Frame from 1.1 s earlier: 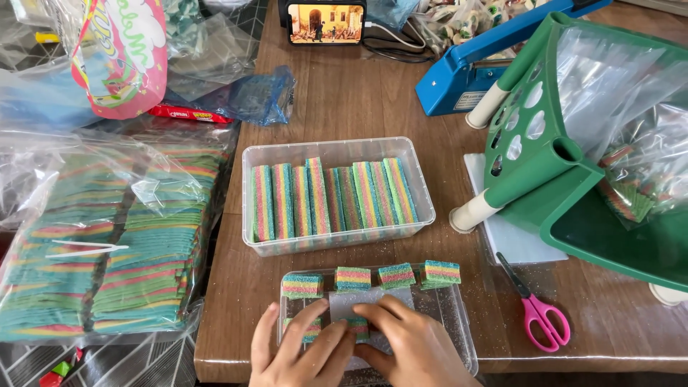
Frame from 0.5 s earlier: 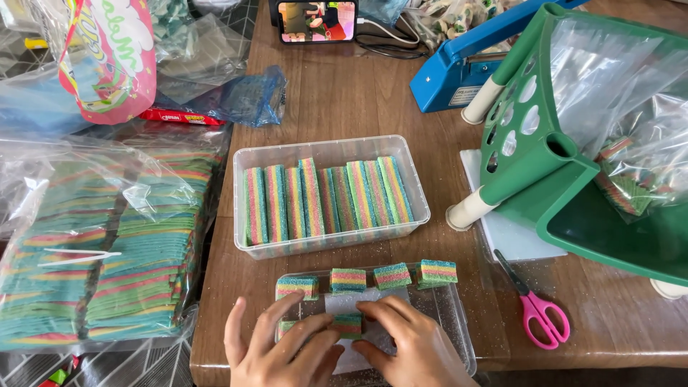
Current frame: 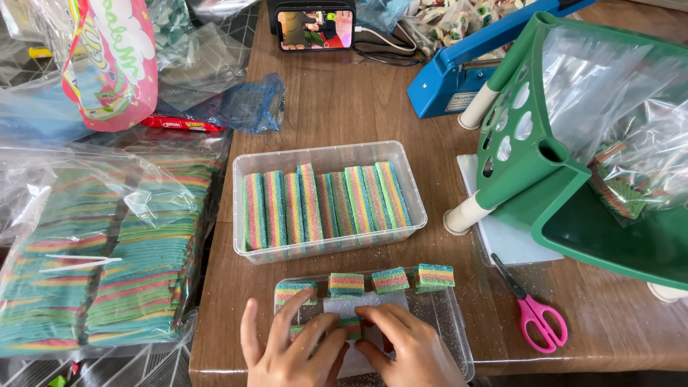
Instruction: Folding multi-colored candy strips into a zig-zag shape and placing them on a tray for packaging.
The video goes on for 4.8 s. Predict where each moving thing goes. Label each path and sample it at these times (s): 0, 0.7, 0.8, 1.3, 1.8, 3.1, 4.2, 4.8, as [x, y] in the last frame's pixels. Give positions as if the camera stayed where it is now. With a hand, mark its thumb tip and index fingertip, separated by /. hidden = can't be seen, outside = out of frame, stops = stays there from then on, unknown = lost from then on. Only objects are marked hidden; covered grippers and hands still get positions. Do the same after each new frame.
left hand: [338, 323]/[342, 341] [327, 318]/[337, 335] [327, 316]/[334, 339] [319, 317]/[330, 348] [266, 355]/[248, 345] [229, 306]/[227, 298] [234, 302]/[232, 296] [298, 296]/[295, 287]
right hand: [363, 342]/[355, 314] [364, 338]/[356, 320] [364, 337]/[357, 320] [361, 343]/[354, 321] [372, 350]/[375, 317] [372, 193]/[353, 170] [359, 173]/[352, 172] [391, 196]/[383, 191]

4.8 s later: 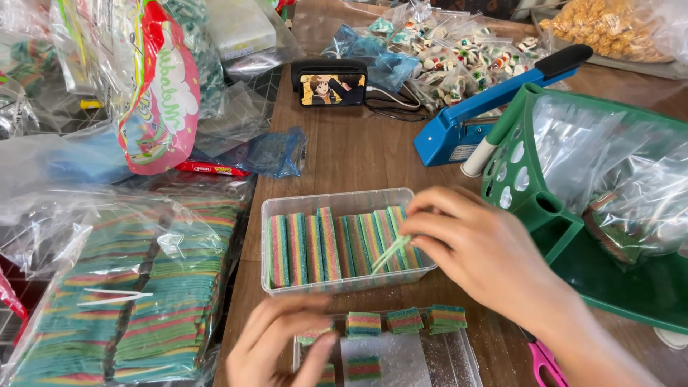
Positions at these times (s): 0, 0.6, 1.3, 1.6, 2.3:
rainbow candy strip with green edge: [391, 253] [465, 353] [454, 354] [454, 367] [458, 379]
left hand: [334, 329]/[331, 321] [442, 367]/[432, 343] [432, 365]/[423, 350] [440, 381]/[427, 361] [440, 382]/[432, 363]
right hand: [413, 240]/[406, 234] [467, 339]/[462, 328] [453, 348]/[461, 354] [453, 357]/[445, 348] [482, 365]/[459, 365]

